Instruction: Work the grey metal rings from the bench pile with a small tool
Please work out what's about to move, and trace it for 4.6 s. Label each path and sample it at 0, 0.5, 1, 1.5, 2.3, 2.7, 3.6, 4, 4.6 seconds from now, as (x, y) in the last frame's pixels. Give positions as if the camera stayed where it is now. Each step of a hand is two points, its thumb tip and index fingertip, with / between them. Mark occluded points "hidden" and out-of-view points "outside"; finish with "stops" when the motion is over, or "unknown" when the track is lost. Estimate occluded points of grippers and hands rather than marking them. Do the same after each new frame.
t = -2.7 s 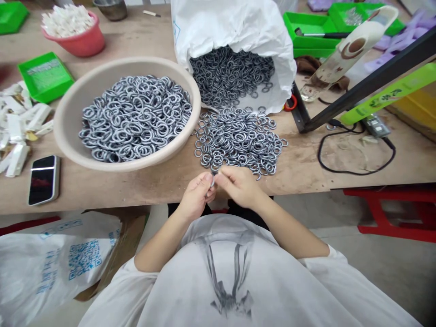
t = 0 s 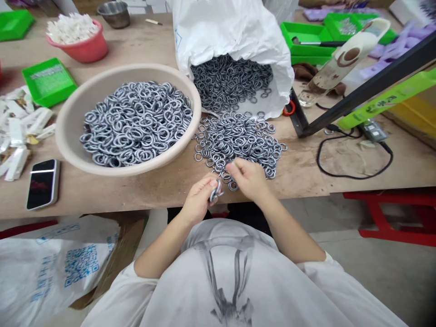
small cream-handled blade tool: (228, 169) (228, 171) (230, 174) (232, 168) (221, 179) (222, 175) (230, 167) (229, 170) (238, 171)
bunch of grey metal rings: (216, 191) (215, 190) (211, 179) (217, 177) (210, 182) (216, 188) (212, 174) (212, 174) (208, 179)
left hand: (218, 178)/(216, 189) (217, 176)/(216, 187) (211, 170)/(211, 178) (216, 170)/(216, 174) (211, 168)/(212, 178) (218, 176)/(216, 187) (214, 171)/(212, 175) (212, 169)/(211, 175) (208, 169)/(209, 182)
right hand: (225, 169)/(236, 181) (215, 172)/(220, 179) (215, 175)/(217, 180) (217, 170)/(221, 178) (214, 183)/(225, 189) (218, 174)/(233, 184) (217, 168)/(217, 168) (219, 168)/(215, 173) (223, 171)/(219, 169)

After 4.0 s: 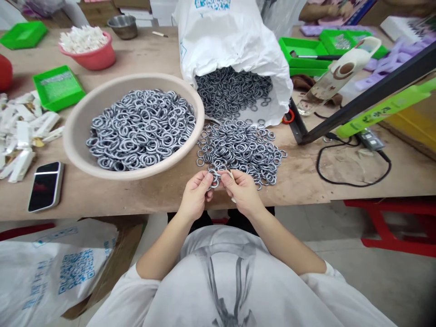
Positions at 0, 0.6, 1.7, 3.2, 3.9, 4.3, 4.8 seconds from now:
small cream-handled blade tool: (231, 175) (240, 177) (226, 184) (232, 183) (225, 186) (222, 190) (243, 168)
bunch of grey metal rings: (214, 179) (210, 185) (213, 185) (215, 187) (213, 193) (215, 197) (207, 172)
left hand: (215, 174)/(213, 181) (211, 174)/(211, 187) (211, 178)/(210, 190) (213, 183)/(216, 182) (215, 179)/(214, 192) (218, 184)/(216, 196) (209, 166)/(208, 176)
right hand: (221, 174)/(217, 178) (226, 176)/(221, 175) (214, 194)/(214, 178) (218, 184)/(221, 187) (222, 187)/(225, 193) (219, 191)/(227, 199) (245, 166)/(241, 172)

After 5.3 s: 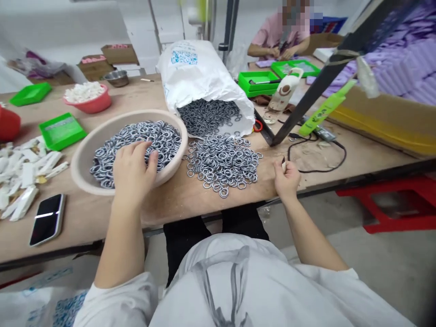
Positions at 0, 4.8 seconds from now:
small cream-handled blade tool: (283, 164) (272, 167)
left hand: (158, 153)/(155, 143) (213, 146)/(206, 152)

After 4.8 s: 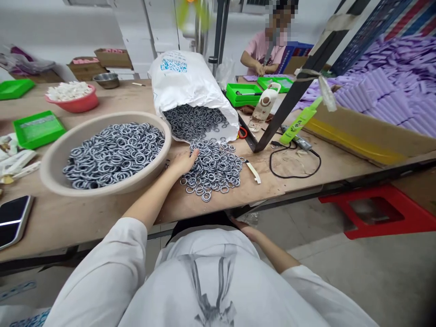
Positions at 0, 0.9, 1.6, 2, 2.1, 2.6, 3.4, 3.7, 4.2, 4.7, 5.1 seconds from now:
small cream-handled blade tool: (253, 172) (258, 161) (212, 177) (207, 185) (209, 181) (204, 194) (195, 169) (203, 173) (206, 187) (201, 194) (198, 197)
bunch of grey metal rings: hidden hidden (201, 177) (196, 186) (198, 189) (198, 189) (187, 193) (189, 184) (197, 190) (192, 196) (191, 199)
left hand: (197, 150)/(192, 156) (202, 159)/(202, 159) (202, 177)/(201, 177) (200, 184)/(201, 193) (198, 184)/(199, 196) (199, 183)/(198, 194) (187, 189)/(190, 184) (189, 181)/(188, 181) (199, 188)/(197, 192) (196, 189)/(192, 197) (195, 190)/(193, 199)

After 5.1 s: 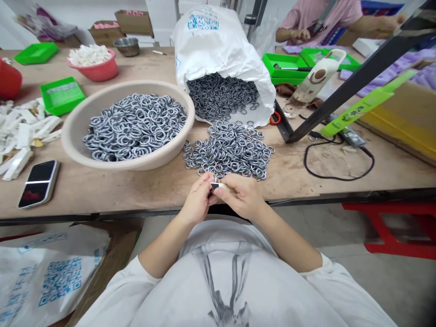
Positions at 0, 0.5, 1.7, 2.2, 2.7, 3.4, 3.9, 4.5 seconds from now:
small cream-handled blade tool: (220, 185) (202, 175) (218, 184) (218, 186) (220, 175) (219, 146) (232, 173) (232, 182)
bunch of grey metal rings: (213, 186) (163, 174) (207, 185) (210, 185) (210, 184) (192, 185) (217, 177) (218, 187)
left hand: (219, 177)/(213, 187) (168, 167)/(165, 161) (212, 170)/(208, 184) (214, 172)/(210, 187) (214, 178)/(210, 190) (198, 170)/(199, 175) (213, 171)/(216, 175) (223, 176)/(218, 190)
right hand: (217, 186)/(225, 193) (202, 180)/(203, 175) (211, 188)/(220, 193) (212, 190)/(223, 195) (220, 171)/(228, 183) (212, 150)/(214, 154) (222, 174)/(222, 172) (225, 183)/(227, 187)

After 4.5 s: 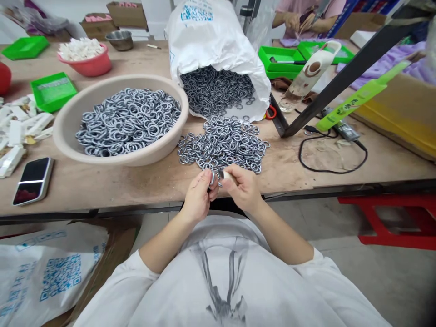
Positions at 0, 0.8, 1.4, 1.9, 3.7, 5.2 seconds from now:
small cream-handled blade tool: (225, 175) (230, 154) (219, 148) (222, 167) (218, 146) (216, 173)
bunch of grey metal rings: (212, 180) (217, 188) (192, 181) (204, 174) hidden hidden
left hand: (216, 169)/(212, 183) (216, 177)/(214, 193) (197, 165)/(194, 171) (208, 166)/(208, 176) (139, 103)/(136, 91) (215, 163)/(211, 178)
right hand: (218, 176)/(221, 181) (220, 154)/(226, 162) (207, 149)/(211, 157) (210, 165)/(211, 167) (212, 154)/(215, 149) (214, 170)/(219, 180)

